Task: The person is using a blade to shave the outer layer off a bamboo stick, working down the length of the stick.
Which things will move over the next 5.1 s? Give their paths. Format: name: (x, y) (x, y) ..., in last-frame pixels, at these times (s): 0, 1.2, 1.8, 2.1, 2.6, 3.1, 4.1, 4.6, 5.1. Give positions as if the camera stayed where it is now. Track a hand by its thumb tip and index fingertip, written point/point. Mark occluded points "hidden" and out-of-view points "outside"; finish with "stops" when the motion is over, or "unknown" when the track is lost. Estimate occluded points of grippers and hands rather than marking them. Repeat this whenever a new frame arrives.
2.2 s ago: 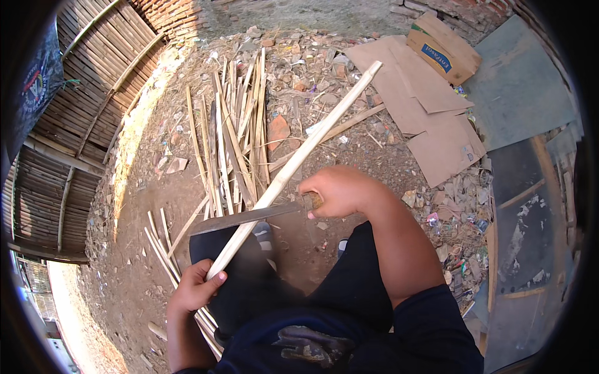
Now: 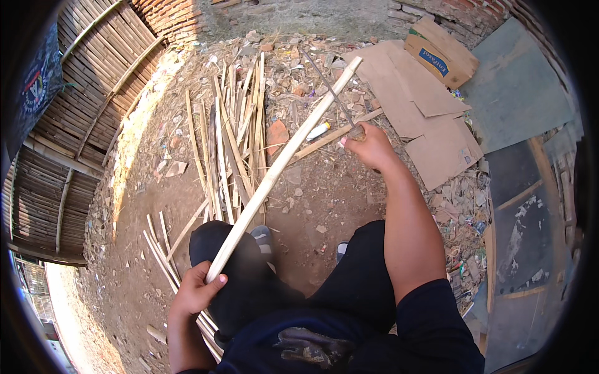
machete with wooden handle: (340, 103) (321, 104) (300, 121) (275, 155) (341, 106) (299, 117) (260, 200) (305, 113) (344, 104)
right hand: (338, 148)/(347, 134) (339, 154)/(343, 138) (330, 159)/(334, 147) (317, 178)/(320, 159) (344, 144)/(352, 130) (327, 159)/(332, 147) (308, 210)/(307, 191) (334, 156)/(340, 142) (340, 142)/(349, 137)

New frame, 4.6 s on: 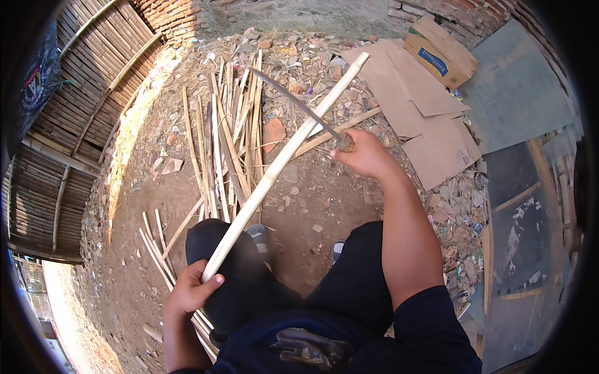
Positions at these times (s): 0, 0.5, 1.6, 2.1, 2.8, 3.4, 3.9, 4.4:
machete with wooden handle: (305, 109) (344, 101) (256, 220) (272, 159) (262, 184) (268, 170) (313, 113) (322, 105)
right hand: (334, 154)/(340, 140) (340, 141)/(349, 135) (309, 214)/(305, 194) (315, 189)/(318, 169) (314, 204)/(311, 182) (315, 194)/(314, 173) (336, 158)/(341, 142) (336, 155)/(342, 144)

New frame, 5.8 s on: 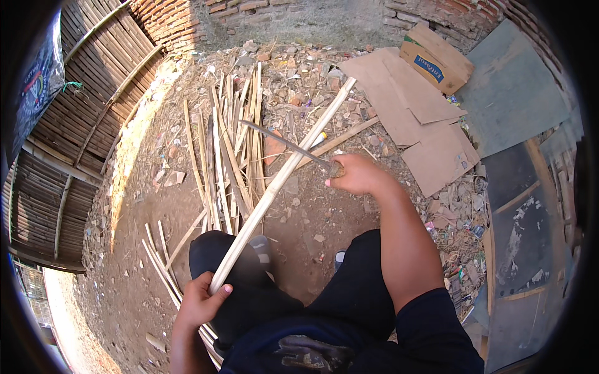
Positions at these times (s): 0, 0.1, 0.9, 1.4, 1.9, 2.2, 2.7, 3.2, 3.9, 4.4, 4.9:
machete with wooden handle: (298, 150) (271, 185) (259, 219) (256, 224) (254, 222) (268, 180) (276, 175) (278, 170) (263, 207) (265, 205) (276, 184)
right hand: (329, 183)/(331, 164) (314, 210)/(313, 189) (307, 232)/(302, 208) (306, 238)/(301, 216) (304, 237)/(299, 213) (310, 209)/(310, 193) (317, 202)/(316, 183) (319, 198)/(318, 178) (313, 224)/(307, 202) (313, 222)/(310, 200) (321, 210)/(321, 190)

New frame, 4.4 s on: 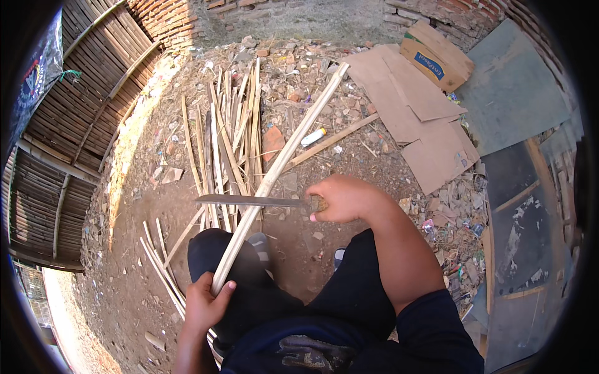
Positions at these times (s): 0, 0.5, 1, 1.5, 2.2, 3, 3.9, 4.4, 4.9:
machete with wooden handle: (265, 202) (276, 180) (289, 159) (279, 176) (292, 150) (262, 217) (293, 157) (292, 155) (274, 186)
right hand: (313, 220)/(310, 197) (322, 208)/(322, 187) (327, 193)/(330, 172) (323, 202)/(321, 180) (332, 187)/(333, 165) (312, 231)/(307, 208) (331, 192)/(333, 172) (332, 192)/(331, 174) (325, 210)/(320, 190)

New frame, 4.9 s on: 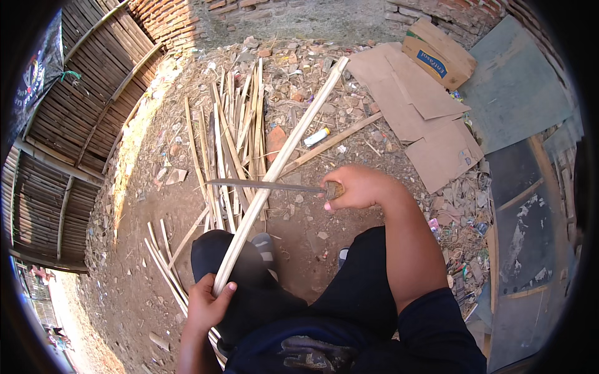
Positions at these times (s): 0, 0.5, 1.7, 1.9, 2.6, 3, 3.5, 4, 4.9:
machete with wooden handle: (278, 186) (275, 201) (286, 169) (278, 183) (270, 210) (270, 203) (279, 180) (289, 162) (275, 200)
right hand: (329, 210)/(324, 190) (325, 218)/(319, 196) (332, 198)/(330, 179) (329, 209)/(325, 187) (323, 218)/(320, 197) (323, 219)/(317, 197) (328, 206)/(324, 185) (334, 196)/(331, 175) (326, 215)/(321, 195)

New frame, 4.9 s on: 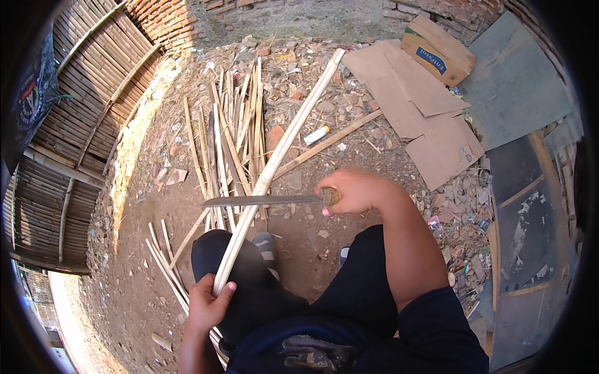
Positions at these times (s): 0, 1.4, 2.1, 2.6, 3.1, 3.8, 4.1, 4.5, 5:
long pale bamboo strip: (268, 172) (266, 174) (262, 179) (228, 169) (223, 175) (271, 175) (277, 168) (278, 163) (279, 171)
machete with wooden handle: (274, 199) (292, 157) (299, 148) (237, 168) (221, 197) (274, 162) (260, 203) (246, 214) (250, 216)
left hand: (233, 284)/(224, 291) (234, 282)/(225, 289) (231, 288)/(222, 294) (216, 290)/(210, 298) (211, 291)/(202, 299) (208, 265)/(197, 266) (225, 285)/(219, 283) (234, 284)/(233, 280) (240, 275)/(246, 269)
right hand: (326, 214)/(320, 193) (336, 187)/(338, 166) (337, 187)/(339, 163) (288, 200)/(293, 174) (271, 215)/(273, 185) (341, 189)/(334, 169) (325, 210)/(320, 192) (309, 223)/(307, 202) (312, 218)/(310, 201)

